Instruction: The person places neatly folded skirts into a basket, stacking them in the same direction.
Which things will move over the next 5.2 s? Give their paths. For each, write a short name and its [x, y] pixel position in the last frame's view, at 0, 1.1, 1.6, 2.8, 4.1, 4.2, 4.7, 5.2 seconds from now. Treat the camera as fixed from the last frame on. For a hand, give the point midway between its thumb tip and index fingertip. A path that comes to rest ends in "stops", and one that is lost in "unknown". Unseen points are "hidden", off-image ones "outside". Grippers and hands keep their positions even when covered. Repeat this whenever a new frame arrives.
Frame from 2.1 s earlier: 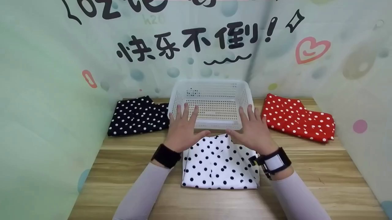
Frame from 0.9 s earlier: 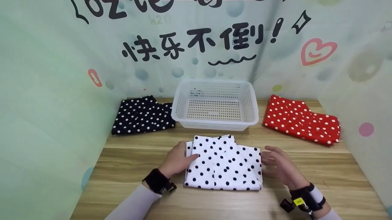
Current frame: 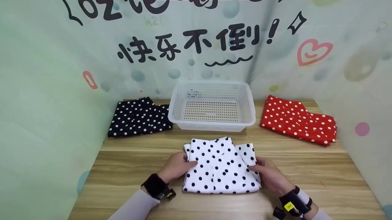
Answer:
folded white skirt with black polka dots: [221, 167] [223, 170] [224, 172] [227, 141] [216, 101] [215, 103] [212, 107] [214, 110]
left hand: [192, 160] [202, 159] [202, 161] [200, 131] [193, 92] [192, 95] [191, 97] [200, 98]
right hand: [246, 158] [241, 162] [241, 162] [251, 133] [241, 94] [239, 96] [239, 97] [244, 98]

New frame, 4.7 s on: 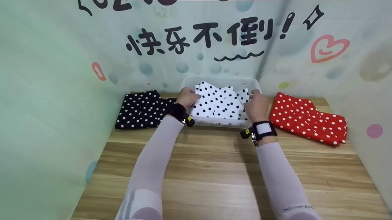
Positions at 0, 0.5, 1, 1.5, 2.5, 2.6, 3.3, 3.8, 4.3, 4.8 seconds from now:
folded red skirt with white polka dots: [307, 120] [307, 120] [307, 120] [307, 120] [309, 128] [309, 131] [291, 158] [254, 160] [233, 157] [233, 157]
left hand: [198, 92] [208, 93] [244, 109] [288, 125] [283, 123] [284, 130] [265, 169] [230, 175] [205, 164] [204, 145]
right hand: [248, 94] [253, 95] [260, 103] [310, 106] [335, 137] [336, 141] [320, 166] [281, 166] [257, 163] [262, 149]

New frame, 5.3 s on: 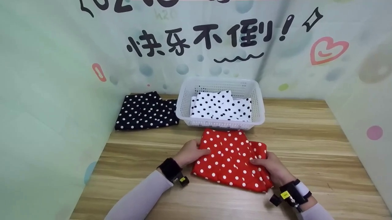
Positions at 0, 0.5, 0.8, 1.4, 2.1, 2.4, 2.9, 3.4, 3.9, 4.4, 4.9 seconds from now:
folded red skirt with white polka dots: [231, 161] [231, 162] [231, 162] [229, 160] [224, 104] [221, 102] [223, 105] stops
left hand: [209, 144] [212, 145] [211, 145] [205, 141] [199, 92] [198, 91] [194, 89] [183, 96] [148, 110] [131, 111] [123, 121]
right hand: [249, 152] [249, 153] [250, 153] [248, 151] [247, 92] [246, 91] [247, 90] [221, 115] [194, 137] [180, 125] [175, 121]

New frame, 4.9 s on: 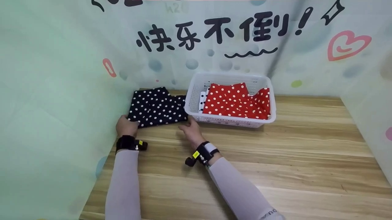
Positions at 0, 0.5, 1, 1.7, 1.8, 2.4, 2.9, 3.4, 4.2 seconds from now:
folded black skirt with white polka dots: [157, 108] [158, 119] [169, 142] [231, 160] [239, 161] [248, 163] [248, 163] [250, 164] hidden
left hand: [132, 115] [135, 129] [149, 153] [204, 168] [211, 169] [217, 159] [224, 158] [226, 163] unknown
right hand: [184, 116] [182, 122] [198, 149] [259, 177] [267, 180] [286, 161] [269, 165] [269, 166] unknown

